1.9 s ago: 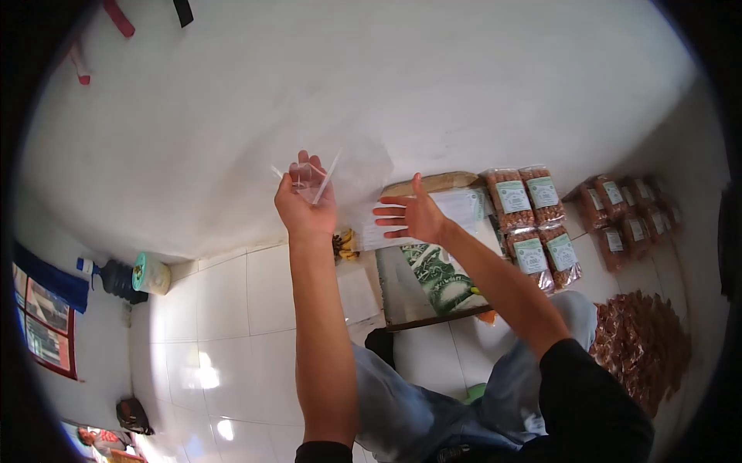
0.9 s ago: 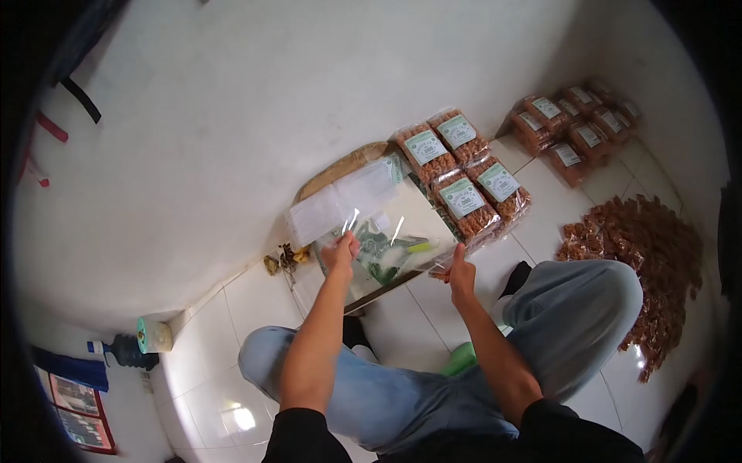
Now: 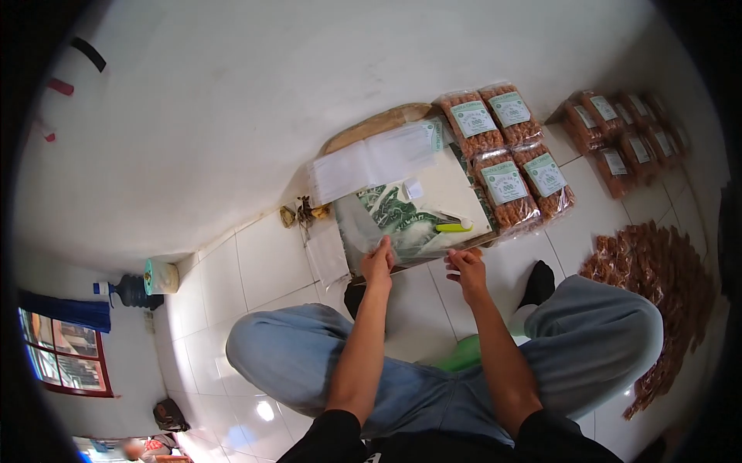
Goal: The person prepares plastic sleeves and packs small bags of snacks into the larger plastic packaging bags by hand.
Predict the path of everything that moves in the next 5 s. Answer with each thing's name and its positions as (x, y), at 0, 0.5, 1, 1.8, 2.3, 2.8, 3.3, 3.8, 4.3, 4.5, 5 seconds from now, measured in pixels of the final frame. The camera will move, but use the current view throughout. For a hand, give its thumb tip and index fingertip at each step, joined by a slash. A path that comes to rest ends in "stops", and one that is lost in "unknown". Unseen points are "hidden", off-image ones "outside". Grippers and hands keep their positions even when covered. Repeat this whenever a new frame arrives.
left hand: (384, 235)/(386, 247) (361, 228)/(384, 248) (362, 251)/(373, 256) (364, 244)/(379, 249) (374, 247)/(376, 243) (373, 245)/(375, 246) (369, 236)/(375, 236) (362, 233)/(369, 233) (350, 230)/(354, 227) (348, 222)/(352, 219) (346, 209)/(358, 220)
right hand: (453, 250)/(451, 256) (462, 246)/(456, 257) (479, 243)/(470, 260) (437, 248)/(445, 249) (453, 267)/(435, 244) (424, 263)/(409, 244) (418, 267)/(418, 234) (421, 272)/(403, 253) (428, 279)/(409, 264) (455, 253)/(436, 242) (448, 264)/(449, 250)

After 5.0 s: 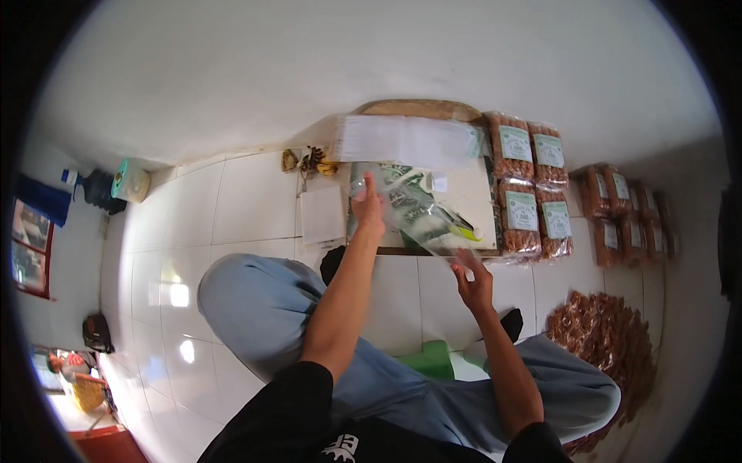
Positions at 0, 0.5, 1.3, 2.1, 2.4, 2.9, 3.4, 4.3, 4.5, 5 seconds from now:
clear plastic packaging bag: (423, 220) (410, 225) (429, 252) stops
bunch of small brown snack packets: hidden hidden (557, 312) (561, 313) (552, 316) (537, 315) (544, 237) (449, 195) (437, 196) (431, 185)
left hand: (370, 174)/(370, 190) (398, 180)/(349, 187) (425, 261)/(425, 225) (395, 259)/(399, 219) (392, 261)/(394, 220) (389, 281)/(392, 248) (472, 248)/(441, 228) (410, 182)/(430, 177) (396, 182)/(418, 168) (389, 185)/(405, 169)
right hand: (455, 264)/(460, 252) (527, 292)/(531, 300) (541, 312)/(562, 303) (554, 305)/(561, 309) (543, 317)/(559, 297) (530, 310)/(536, 307) (538, 244)/(538, 225) (459, 167)/(443, 165) (446, 172)/(426, 169) (469, 155)/(449, 137)

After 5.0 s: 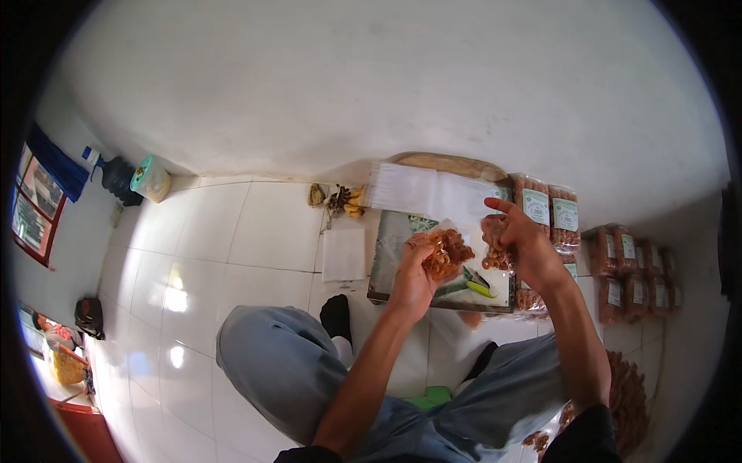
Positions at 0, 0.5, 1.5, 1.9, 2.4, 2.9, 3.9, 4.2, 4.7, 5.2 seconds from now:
bunch of small brown snack packets: (466, 250) (478, 247) (467, 270) (464, 268) (467, 262) (468, 255) (490, 278) (479, 267) (466, 281) (504, 275)
left hand: (429, 245)/(443, 231) (433, 246)/(445, 225) (454, 256)/(472, 247) (446, 254)/(465, 242) (439, 251)/(466, 248) (455, 257)/(449, 230) (498, 294)/(476, 249) (448, 247)/(467, 253) (468, 259)/(459, 258) (471, 290)/(451, 283)
right hand: (505, 228)/(487, 207) (496, 242)/(504, 205) (471, 258)/(486, 228) (470, 274)/(480, 238) (465, 270)/(465, 247) (464, 271)/(479, 237) (478, 306)/(482, 261) (477, 292)/(488, 246) (466, 308)/(474, 257) (500, 296)/(516, 258)

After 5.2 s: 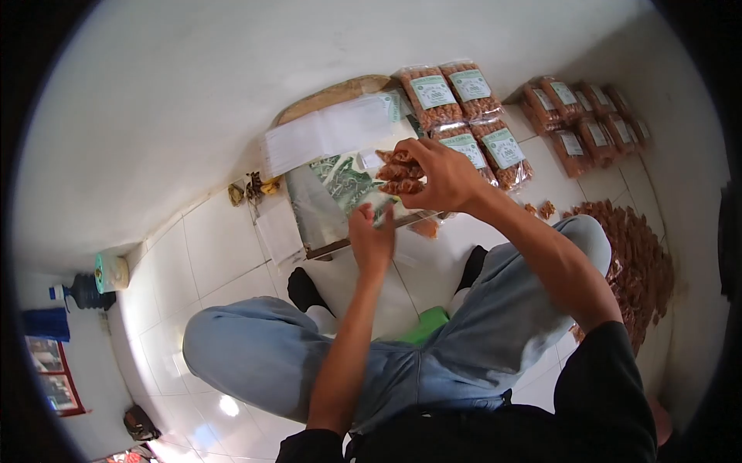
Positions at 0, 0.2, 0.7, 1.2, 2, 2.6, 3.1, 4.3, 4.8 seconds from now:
clear plastic packaging bag: (388, 231) (388, 231) (383, 219) (369, 219) (359, 211) (355, 207) (362, 207) stops
bunch of small brown snack packets: (400, 172) (426, 172) (471, 189) (462, 213) (409, 231) (412, 229) (405, 213) (407, 229) (394, 208)
left hand: (383, 204)/(369, 206) (427, 260)/(404, 235) (390, 242)/(388, 236) (390, 248)/(384, 234) (387, 236)/(384, 235) (370, 222)/(365, 224) (387, 230)/(380, 228) (398, 240)/(394, 237) (401, 242)/(394, 239)
right hand: (407, 196)/(403, 149) (430, 196)/(429, 149) (474, 212)/(478, 168) (466, 236)/(466, 193) (417, 243)/(405, 218) (410, 245)/(407, 213) (414, 211)/(403, 210) (408, 213)/(398, 218) (405, 198)/(388, 199)

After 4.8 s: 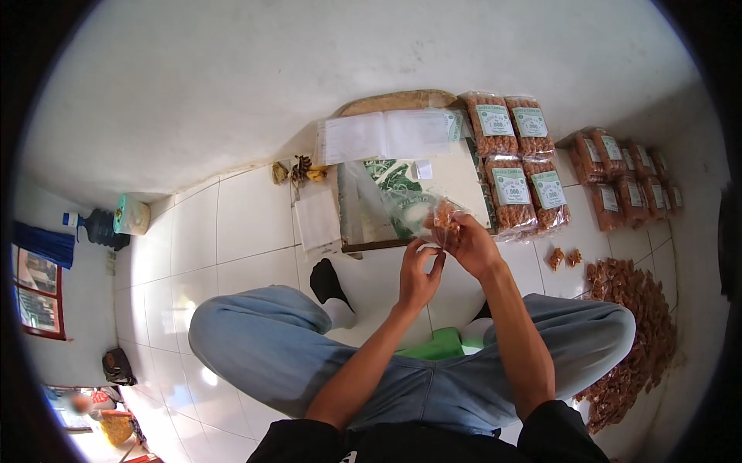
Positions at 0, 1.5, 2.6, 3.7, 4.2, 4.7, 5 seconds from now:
clear plastic packaging bag: (413, 211) (427, 221) (422, 247) (423, 243) (422, 242) (424, 228) (421, 228)
bunch of small brown snack packets: (443, 222) (421, 214) (393, 225) (393, 226) (391, 225) (398, 211) (393, 212)
left hand: (441, 255)/(436, 251) (464, 262)/(461, 257) (387, 209)/(383, 208) (390, 212)/(388, 216) (392, 211)/(389, 212) (391, 193)/(389, 201) (387, 219)/(386, 181)
right hand: (456, 215)/(439, 212) (436, 212)/(423, 208) (392, 252)/(397, 209) (412, 229)/(402, 212) (401, 232)/(401, 212) (406, 217)/(400, 199) (411, 221)/(400, 199)

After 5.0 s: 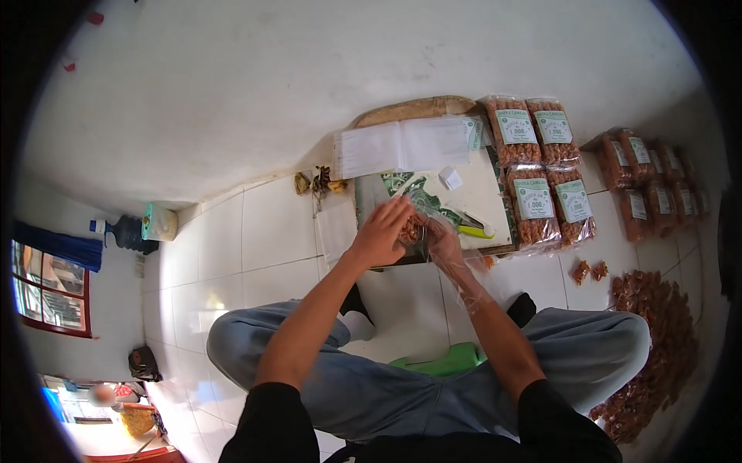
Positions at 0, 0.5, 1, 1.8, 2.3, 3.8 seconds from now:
bunch of small brown snack packets: (590, 272) (590, 272) (590, 272) (593, 268) (604, 274) (572, 276)
left hand: (402, 237)/(400, 199) (401, 238)/(420, 206) (404, 245)/(421, 207) (396, 238)/(417, 209) (398, 240)/(412, 205) (397, 235)/(412, 201)
right hand: (429, 236)/(417, 213) (426, 229)/(423, 220) (451, 263)/(447, 240) (577, 264)/(601, 269) (596, 281)/(604, 273) (570, 270)/(580, 259)

